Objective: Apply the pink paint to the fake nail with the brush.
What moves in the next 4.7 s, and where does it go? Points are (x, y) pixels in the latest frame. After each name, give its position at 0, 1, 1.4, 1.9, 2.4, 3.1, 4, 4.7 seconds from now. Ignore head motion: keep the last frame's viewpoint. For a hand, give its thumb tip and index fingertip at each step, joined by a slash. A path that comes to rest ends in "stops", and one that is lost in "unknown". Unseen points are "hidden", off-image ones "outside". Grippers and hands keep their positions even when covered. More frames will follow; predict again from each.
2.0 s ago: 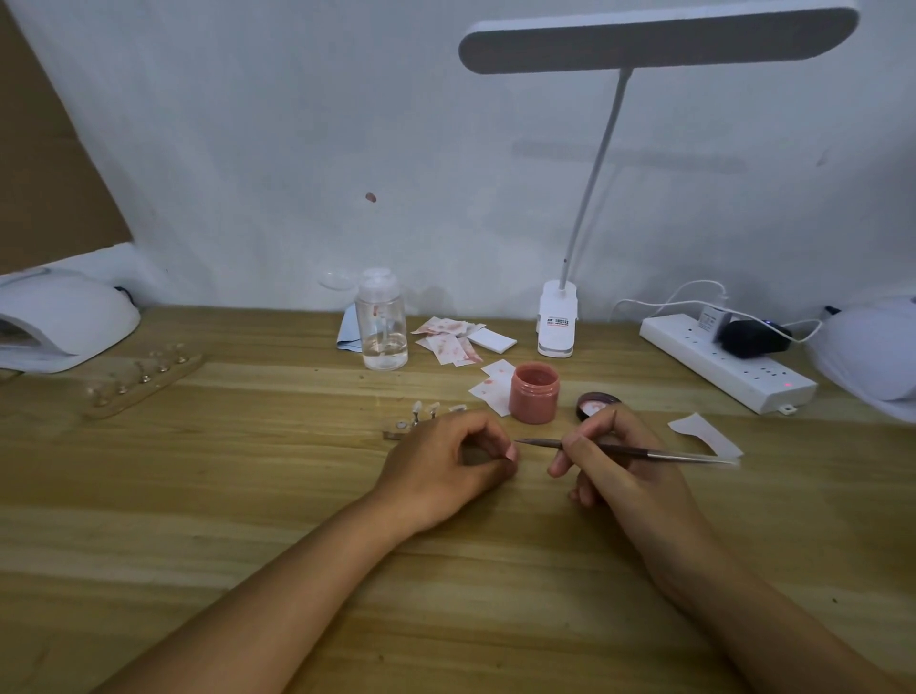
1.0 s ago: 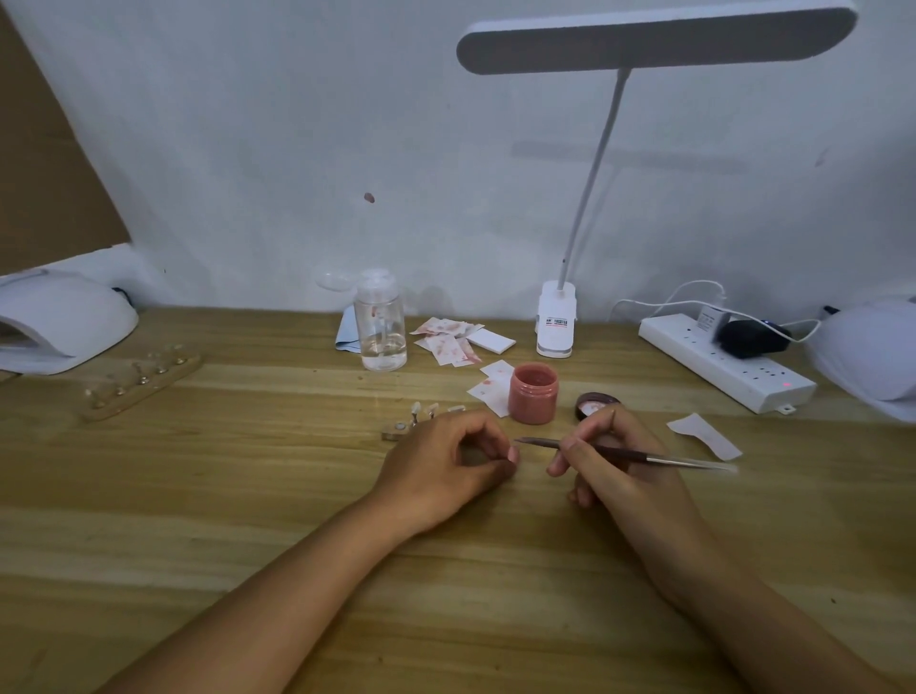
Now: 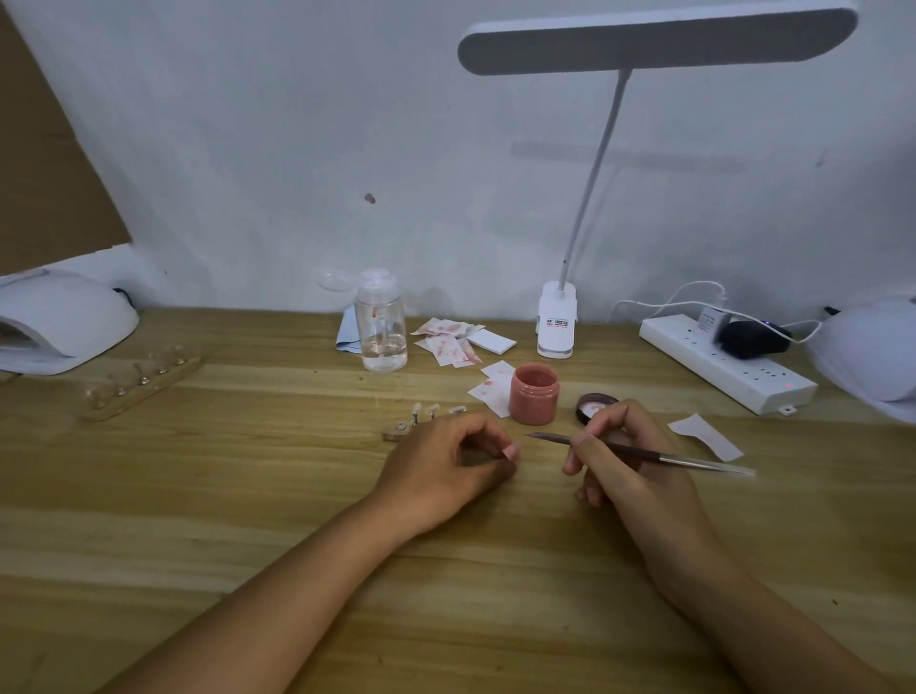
thin nail brush with dark handle: (641, 454) (633, 458) (631, 460) (632, 458) (635, 459) (639, 453) (635, 465) (626, 474)
right hand: (575, 431)/(585, 440) (566, 447)/(574, 451) (564, 447)/(572, 450) (566, 447)/(576, 449) (569, 447)/(577, 450) (572, 434)/(593, 450) (568, 428)/(588, 459) (554, 449)/(576, 450)

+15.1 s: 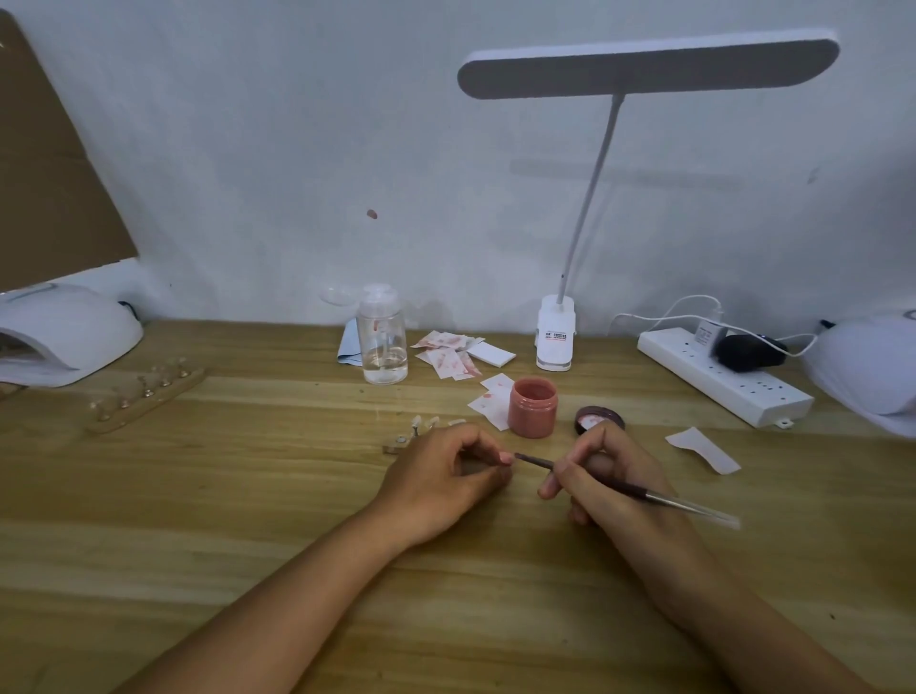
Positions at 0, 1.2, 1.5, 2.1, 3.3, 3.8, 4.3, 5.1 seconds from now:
thin nail brush with dark handle: (627, 489) (622, 495) (624, 495) (631, 491) (623, 395) (605, 380) (629, 472) (624, 473)
right hand: (555, 466)/(568, 471) (554, 479)/(564, 473) (556, 477)/(566, 471) (558, 471)/(570, 471) (588, 393)/(584, 387) (576, 372)/(573, 381) (570, 457)/(583, 472) (565, 455)/(577, 471)

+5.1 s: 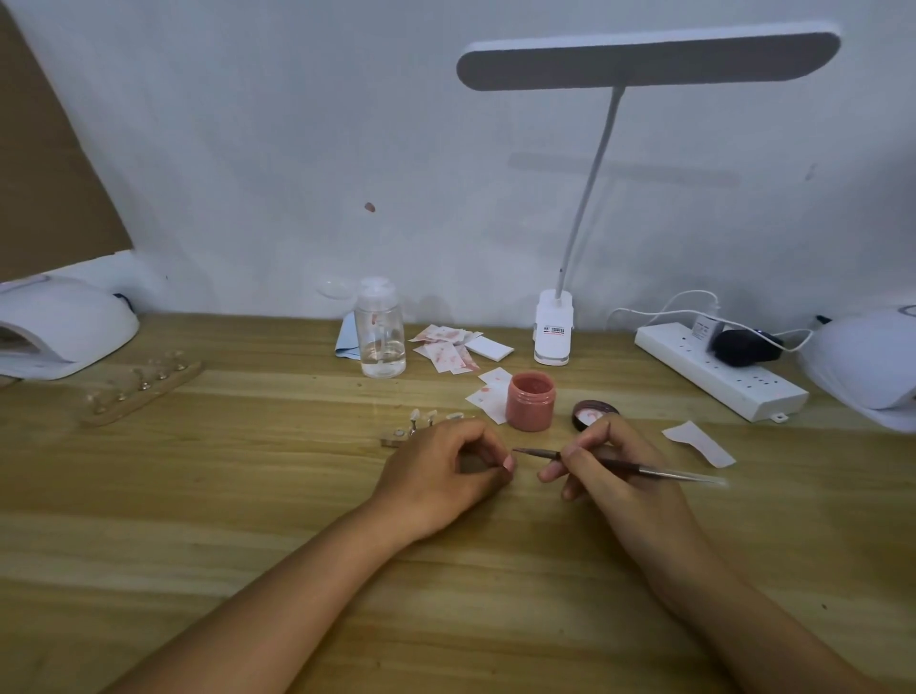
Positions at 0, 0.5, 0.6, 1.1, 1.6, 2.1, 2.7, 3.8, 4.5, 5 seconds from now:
thin nail brush with dark handle: (621, 467) (623, 466) (620, 467) (623, 467) (630, 467) (626, 465) (621, 467) (627, 467) (645, 455) (640, 453)
pink fake nail on a small metal stand: (508, 462) (509, 461) (508, 462) (508, 460) (506, 457) (502, 455) (502, 457) (504, 454) (392, 391) (394, 416)
left hand: (513, 473)/(507, 471) (513, 471)/(506, 469) (514, 469)/(506, 467) (515, 464)/(503, 464) (514, 463)/(505, 463) (511, 466)/(503, 464) (512, 468)/(501, 466) (509, 468)/(508, 463) (403, 402)/(397, 387) (400, 429)/(399, 420)
right hand: (562, 449)/(574, 464) (563, 450)/(573, 465) (563, 452)/(573, 465) (564, 449)/(574, 463) (567, 450)/(576, 462) (564, 446)/(576, 460) (564, 453)/(571, 464) (569, 448)/(577, 462) (594, 431)/(590, 450) (589, 430)/(585, 447)

